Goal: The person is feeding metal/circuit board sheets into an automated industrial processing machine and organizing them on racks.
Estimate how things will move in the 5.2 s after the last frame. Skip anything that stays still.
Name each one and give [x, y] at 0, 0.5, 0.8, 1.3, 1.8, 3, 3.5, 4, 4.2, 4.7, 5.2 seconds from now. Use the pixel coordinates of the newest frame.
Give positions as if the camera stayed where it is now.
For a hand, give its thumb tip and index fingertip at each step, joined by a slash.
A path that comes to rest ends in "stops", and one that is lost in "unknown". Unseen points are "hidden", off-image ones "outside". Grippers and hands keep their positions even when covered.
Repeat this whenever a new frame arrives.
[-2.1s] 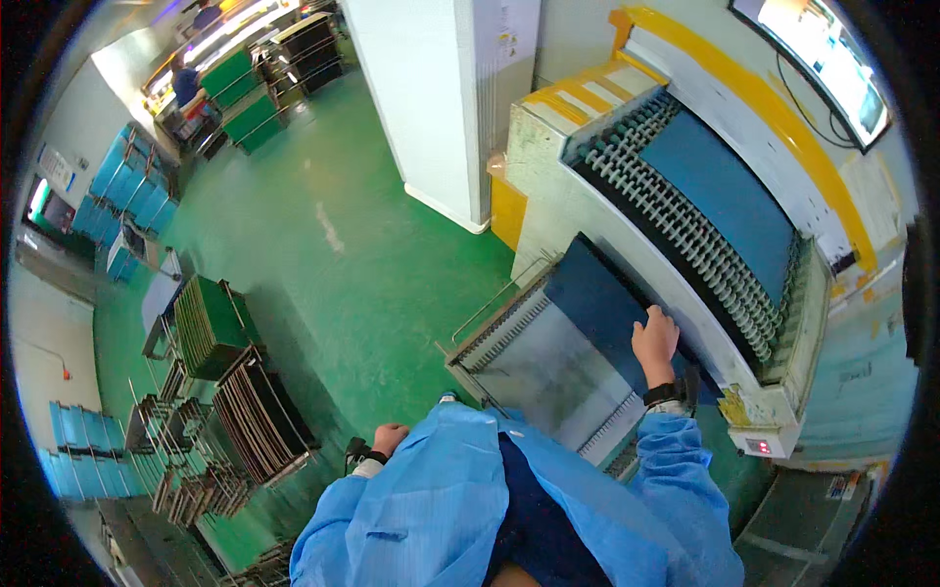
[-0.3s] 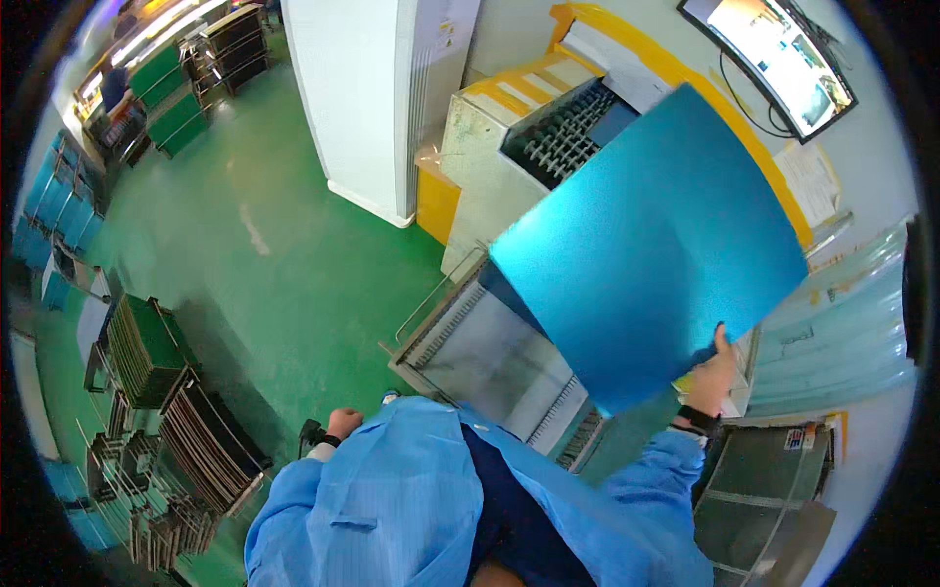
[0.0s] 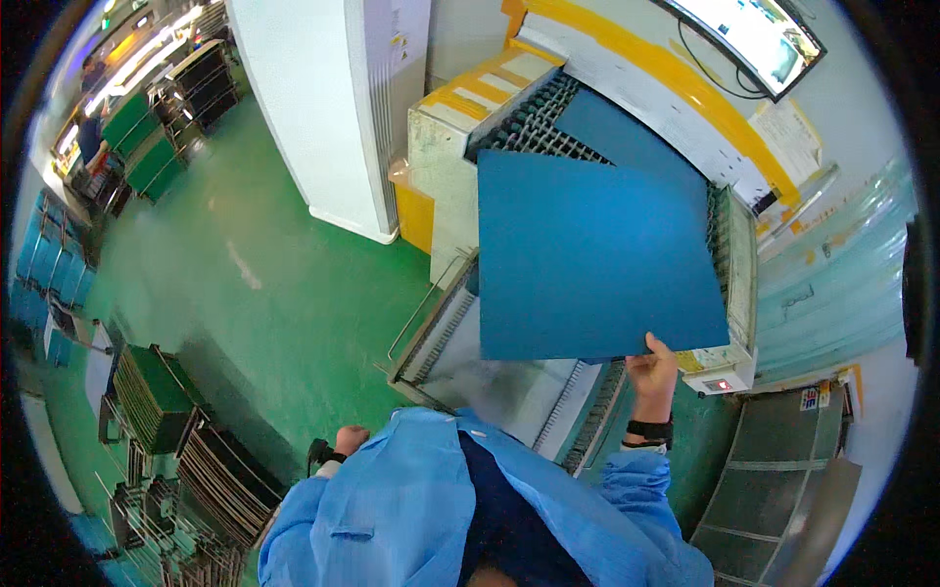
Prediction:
blue circuit board sheet: [595, 257] [629, 233] [643, 220] [645, 208] [643, 202] [647, 206] [651, 207] [659, 203] stops
left hand: [367, 433]/[364, 436] [364, 435]/[361, 435] [362, 435]/[360, 437] [363, 438]/[361, 439] [364, 441]/[362, 442] [364, 444]/[363, 446] [365, 445]/[363, 447] [365, 444]/[363, 446] [364, 445]/[363, 446] [365, 448]/[364, 449] [363, 453]/[361, 455]
right hand: [650, 337]/[652, 330] [629, 325]/[629, 325] [617, 318]/[616, 317] [618, 311]/[617, 310] [616, 301]/[616, 298] [619, 288]/[617, 286] [621, 280]/[617, 279] [585, 288]/[586, 280] [579, 290]/[590, 273] [580, 297]/[589, 285] [582, 295]/[589, 282]

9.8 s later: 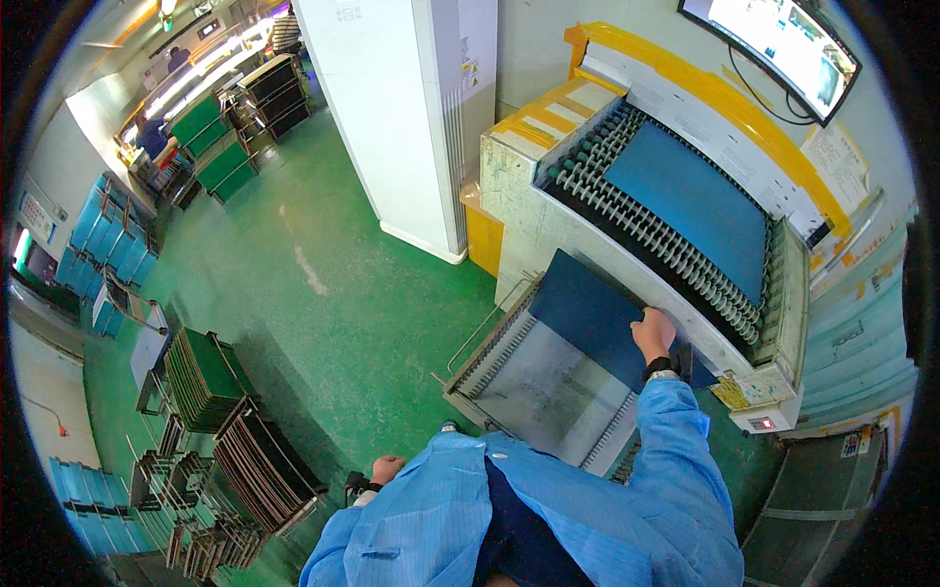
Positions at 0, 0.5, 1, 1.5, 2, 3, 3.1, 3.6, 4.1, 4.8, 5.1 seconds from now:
right hand: [635, 324]/[648, 314] [636, 325]/[647, 316] [639, 323]/[646, 317] [636, 324]/[647, 315] [636, 324]/[647, 316] [636, 324]/[648, 313] [636, 324]/[648, 312] [637, 324]/[648, 314] [636, 324]/[648, 312] [635, 332]/[645, 319] [654, 318]/[664, 301]

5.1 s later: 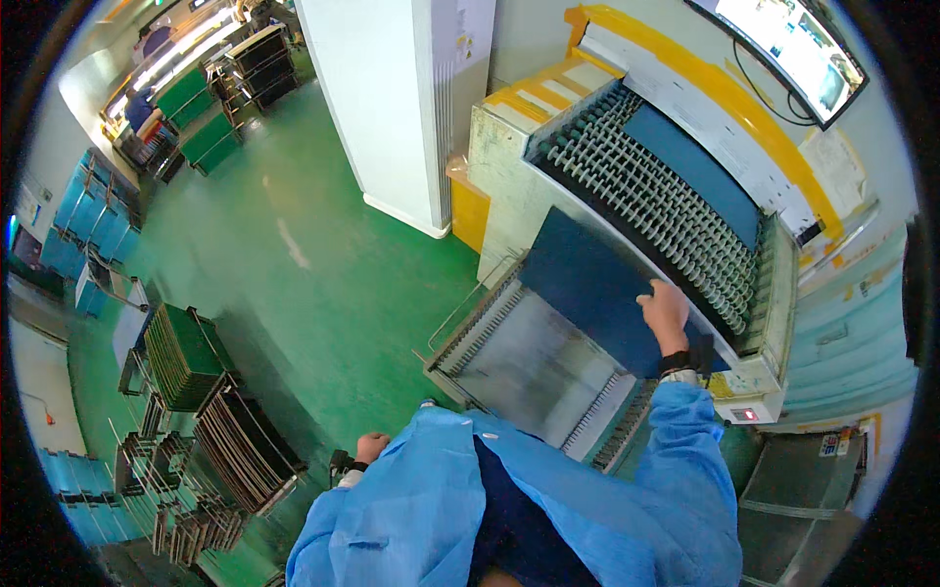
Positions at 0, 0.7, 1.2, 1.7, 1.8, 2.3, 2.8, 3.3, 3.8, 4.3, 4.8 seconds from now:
blue circuit board sheet: [607, 293] [678, 252] [660, 250] [661, 238] [663, 237] [665, 229] [666, 224] [674, 214] stops
slotted metal rack: [546, 360] [546, 360] [546, 360] [546, 360] [546, 360] [546, 360] [546, 360] [546, 360] [546, 360] [562, 378] [544, 374]
left hand: [388, 437]/[385, 439] [390, 423]/[385, 426] [386, 423]/[382, 424] [382, 425]/[380, 427] [383, 426]/[381, 427] [383, 429]/[381, 431] [382, 429]/[380, 431] [383, 430]/[379, 431] [381, 430]/[379, 431] [408, 363]/[399, 367] [429, 396]/[417, 388]
right hand: [641, 301]/[652, 284] [716, 346]/[718, 339] [668, 322]/[668, 325] [654, 296]/[648, 298] [654, 292]/[648, 295] [658, 278]/[651, 279] [661, 272]/[650, 276] [656, 280]/[639, 284] [604, 396]/[595, 398] [585, 473]/[580, 474] [601, 490]/[596, 491]

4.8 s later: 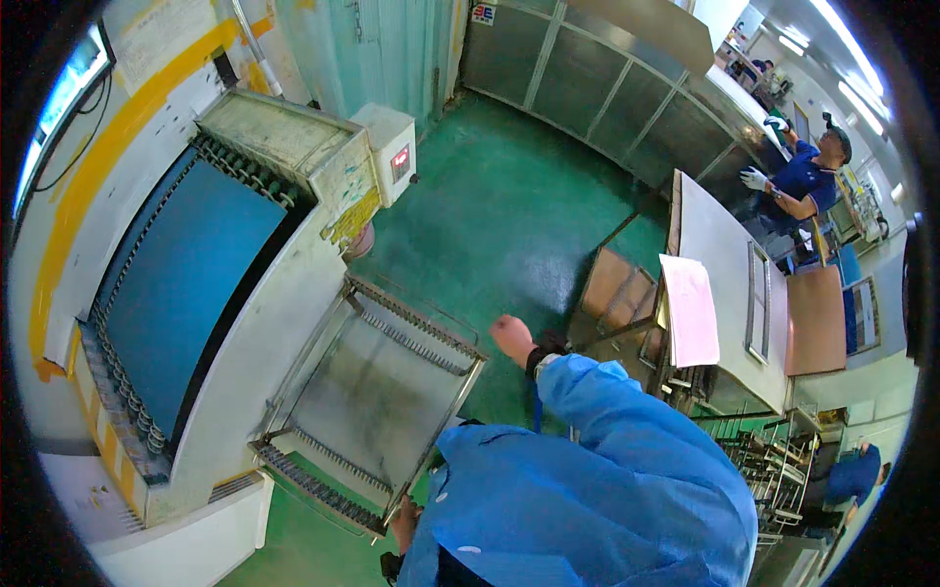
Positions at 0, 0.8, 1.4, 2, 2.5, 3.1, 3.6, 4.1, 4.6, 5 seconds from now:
slotted metal rack: [370, 406] [355, 398] [367, 404] [391, 439] [406, 432] [393, 428] [415, 385] [428, 374] [431, 368] [423, 379]
left hand: [417, 510]/[412, 520] [420, 493]/[411, 498] [425, 508]/[415, 516] [403, 526]/[410, 526] [415, 515]/[419, 522] [359, 478]/[363, 483] [317, 415]/[308, 413] [313, 410]/[312, 418] [314, 400]/[316, 409] [313, 415]/[312, 426]
right hand: [490, 329]/[493, 332] [441, 323]/[450, 322] [461, 358]/[479, 353] [470, 383]/[489, 378] [482, 378]/[501, 374] [509, 347]/[520, 331] [503, 360]/[516, 342] stops

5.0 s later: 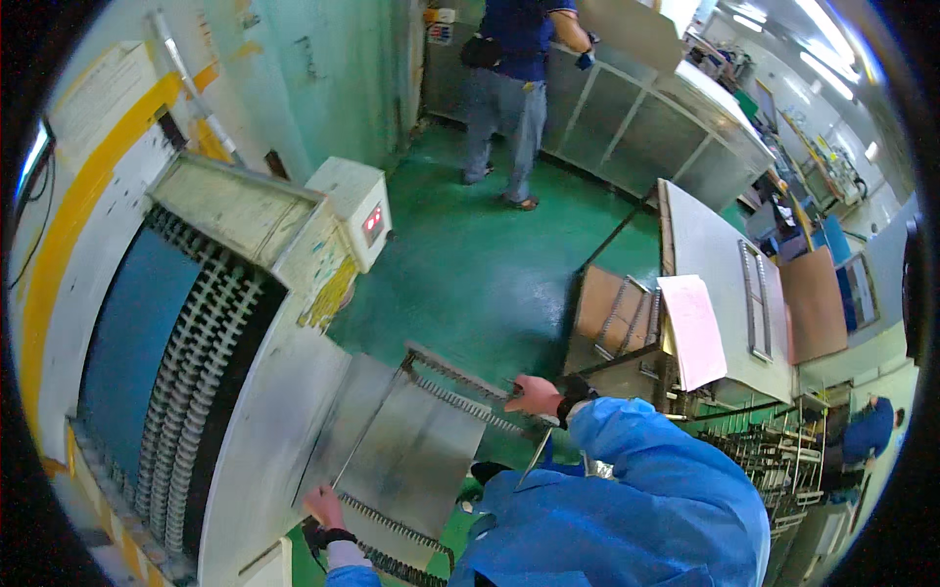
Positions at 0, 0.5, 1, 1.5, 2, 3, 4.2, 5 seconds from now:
slotted metal rack: [436, 467] [417, 490] [402, 520] outside outside outside hidden hidden
left hand: [323, 486]/[323, 495] [383, 569]/[387, 574] outside outside outside outside unknown
right hand: [508, 410]/[518, 393] [496, 396]/[493, 386] [412, 420]/[416, 407] [380, 521]/[379, 503] outside unknown

